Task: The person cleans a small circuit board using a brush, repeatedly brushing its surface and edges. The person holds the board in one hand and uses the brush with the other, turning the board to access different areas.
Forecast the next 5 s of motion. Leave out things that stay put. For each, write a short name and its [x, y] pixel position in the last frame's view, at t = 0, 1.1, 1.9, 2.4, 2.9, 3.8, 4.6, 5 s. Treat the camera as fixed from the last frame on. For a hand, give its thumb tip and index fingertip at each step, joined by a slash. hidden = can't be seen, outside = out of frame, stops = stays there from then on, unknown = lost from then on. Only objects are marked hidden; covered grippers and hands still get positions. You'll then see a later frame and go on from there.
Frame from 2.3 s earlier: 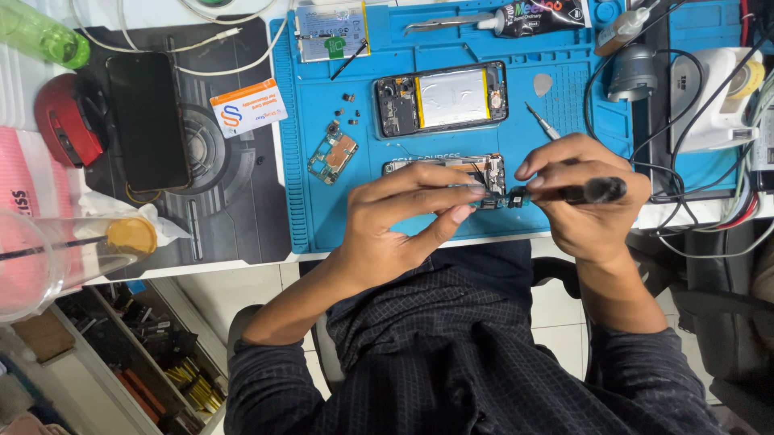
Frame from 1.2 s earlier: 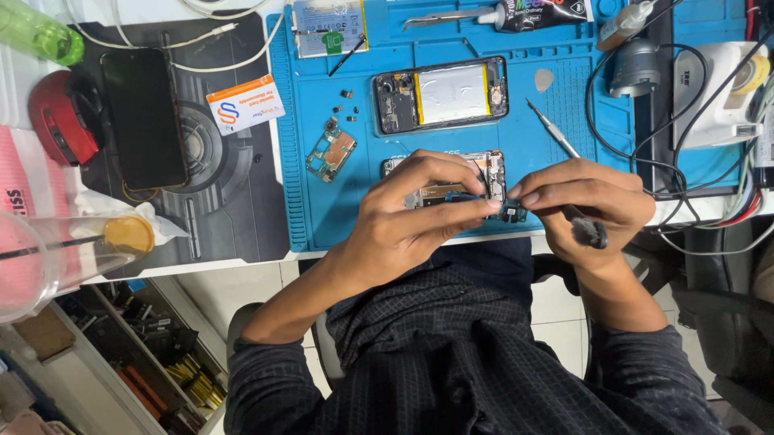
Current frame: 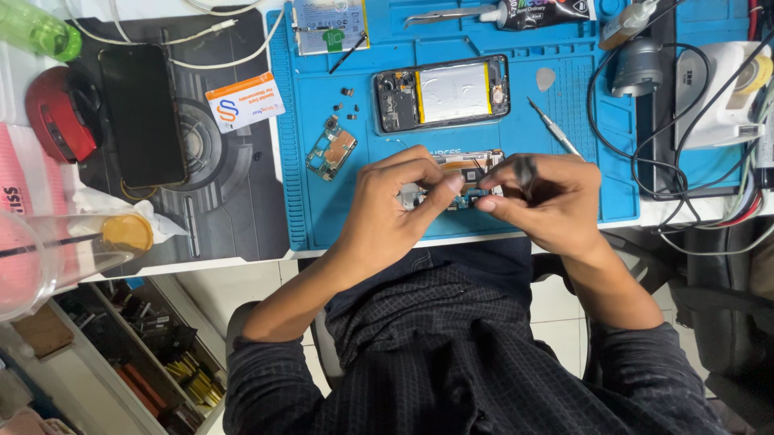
small teal circuit board: [467, 199] [482, 189] [485, 171] [445, 120] [428, 101] [444, 107] [447, 123] [444, 141]
black toothbrush: [527, 184] [553, 144] [556, 123] [499, 175] [504, 150] [518, 154] [527, 134] [525, 146]
left hand: [459, 182]/[448, 191] [475, 210]/[477, 172] [475, 189]/[478, 173] [421, 146]/[449, 131] [407, 134]/[434, 118] [419, 136]/[445, 123] [431, 150]/[449, 138] [434, 165]/[441, 151]
right hand: [484, 202]/[489, 183] [506, 171]/[514, 163] [529, 145]/[512, 141] [492, 177]/[492, 139] [501, 164]/[488, 135] [523, 169]/[508, 135] [525, 143]/[518, 118] [520, 156]/[517, 127]

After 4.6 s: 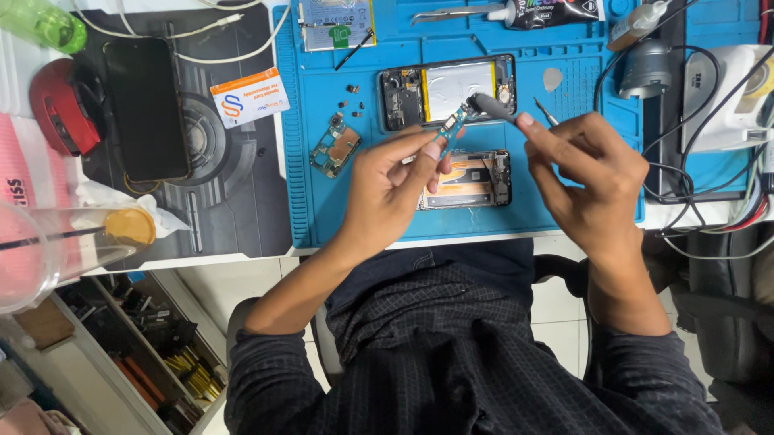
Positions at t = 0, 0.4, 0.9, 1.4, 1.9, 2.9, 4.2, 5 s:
small teal circuit board: [456, 121] [453, 140] [452, 115] [424, 96] [443, 97] [494, 166] [486, 161] [468, 162]
black toothbrush: [538, 134] [536, 146] [527, 162] [490, 174] [503, 162] [568, 166] [558, 142] [545, 143]
left hand: [439, 149]/[458, 136] [442, 164]/[450, 150] [432, 145]/[454, 135] [414, 126]/[449, 106] [426, 130]/[460, 110] [496, 195]/[482, 142] [476, 180]/[467, 144] [478, 167]/[477, 150]
right hand: [535, 143]/[529, 117] [530, 156]/[528, 127] [520, 169]/[513, 140] [491, 187]/[477, 158] [503, 176]/[489, 145] [525, 162]/[531, 151] [513, 160]/[515, 152] [515, 159]/[511, 131]

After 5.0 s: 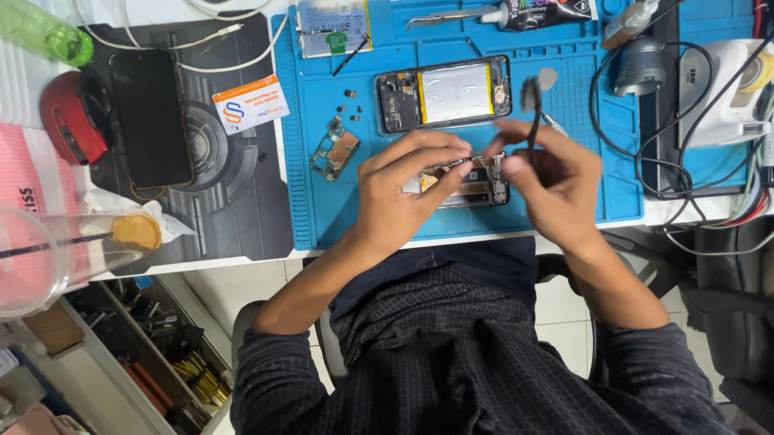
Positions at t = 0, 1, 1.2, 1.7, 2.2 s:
small teal circuit board: [457, 163] [425, 155] [419, 153] [348, 125] [336, 143]
black toothbrush: [532, 143] [544, 148] [532, 148] [563, 131] [566, 140]
left hand: [467, 168]/[465, 151] [452, 161]/[454, 151] [448, 155]/[450, 144] [372, 120]/[369, 107] [345, 145]/[340, 133]
right hand: [505, 160]/[499, 132] [524, 156]/[523, 128] [517, 152]/[515, 129] [543, 136]/[553, 113] [545, 147]/[556, 121]

